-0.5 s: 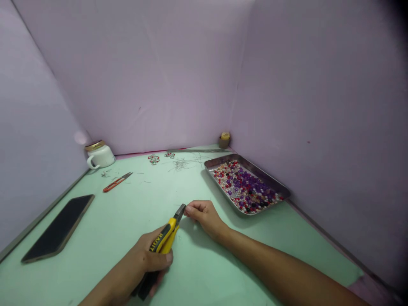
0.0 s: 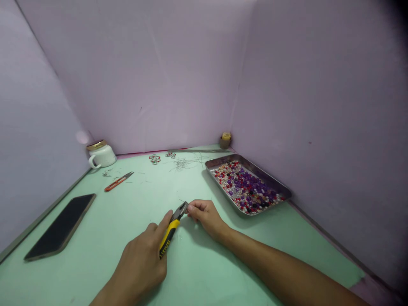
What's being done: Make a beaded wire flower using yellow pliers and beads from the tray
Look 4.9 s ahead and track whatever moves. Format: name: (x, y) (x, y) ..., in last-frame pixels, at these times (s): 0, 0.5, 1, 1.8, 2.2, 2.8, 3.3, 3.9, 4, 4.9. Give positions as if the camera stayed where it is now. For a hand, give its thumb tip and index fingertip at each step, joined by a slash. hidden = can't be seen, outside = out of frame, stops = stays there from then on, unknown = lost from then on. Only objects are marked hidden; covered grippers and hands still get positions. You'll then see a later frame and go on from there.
yellow and black pliers: (168, 239) (167, 239) (165, 241) (163, 242) (166, 238) (168, 232) stops
left hand: (163, 246)/(170, 215) (174, 256)/(182, 223) (177, 252)/(180, 239) (166, 247)/(173, 240) (164, 252)/(177, 220) (161, 245)/(173, 211) stops

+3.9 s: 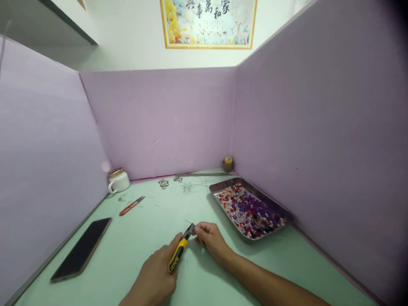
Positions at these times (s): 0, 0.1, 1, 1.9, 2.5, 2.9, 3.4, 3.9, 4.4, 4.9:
left hand: (172, 270)/(182, 234) (171, 270)/(182, 234) (169, 269)/(182, 233) (170, 270)/(181, 233) (168, 271)/(181, 234) (169, 272)/(183, 236) (179, 266)/(183, 259) (168, 274)/(179, 236) (174, 269)/(180, 236) (168, 273)/(178, 234)

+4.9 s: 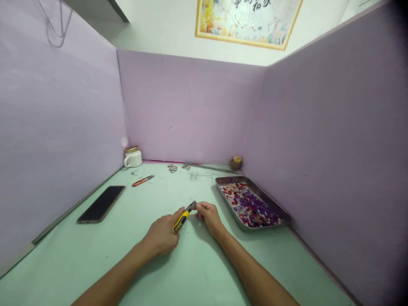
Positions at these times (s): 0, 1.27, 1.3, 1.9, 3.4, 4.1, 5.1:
left hand: (173, 235)/(185, 209) (185, 240)/(189, 234) (185, 239)/(189, 234) (175, 237)/(184, 212) (180, 242)/(186, 214) (186, 244)/(192, 227) (183, 244)/(192, 222)

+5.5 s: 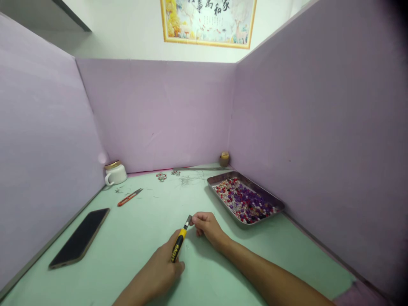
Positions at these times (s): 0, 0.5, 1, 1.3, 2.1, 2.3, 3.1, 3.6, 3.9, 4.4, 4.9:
left hand: (181, 264)/(188, 233) (182, 265)/(189, 239) (175, 262)/(185, 232) (166, 258)/(179, 223) (173, 257)/(181, 225) (169, 255)/(179, 222) (182, 255)/(183, 252) (169, 259)/(178, 224) (174, 258)/(181, 227) (181, 252)/(183, 248) (171, 255)/(179, 223)

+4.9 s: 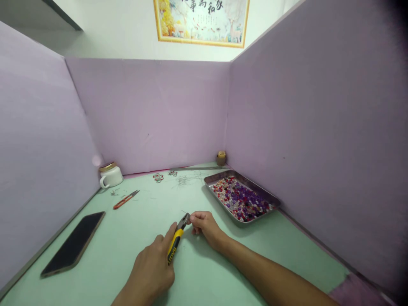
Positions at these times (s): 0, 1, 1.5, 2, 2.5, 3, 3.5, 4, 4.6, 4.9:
left hand: (168, 257)/(176, 224) (177, 264)/(184, 236) (176, 264)/(184, 234) (178, 265)/(185, 242) (164, 261)/(176, 224) (178, 265)/(187, 244) (180, 263)/(187, 241) (166, 259)/(175, 225) (180, 261)/(182, 253) (176, 256)/(180, 248)

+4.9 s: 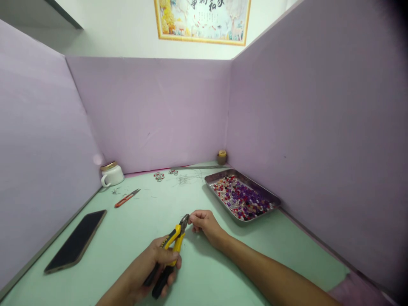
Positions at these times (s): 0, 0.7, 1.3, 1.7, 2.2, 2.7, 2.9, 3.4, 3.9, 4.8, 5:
left hand: (177, 254)/(181, 246) (170, 254)/(177, 222) (179, 254)/(181, 251) (176, 259)/(185, 230) (169, 255)/(177, 222) (182, 259)/(184, 249) (181, 261)/(185, 243) (181, 262)/(185, 240) (181, 261)/(184, 236) stops

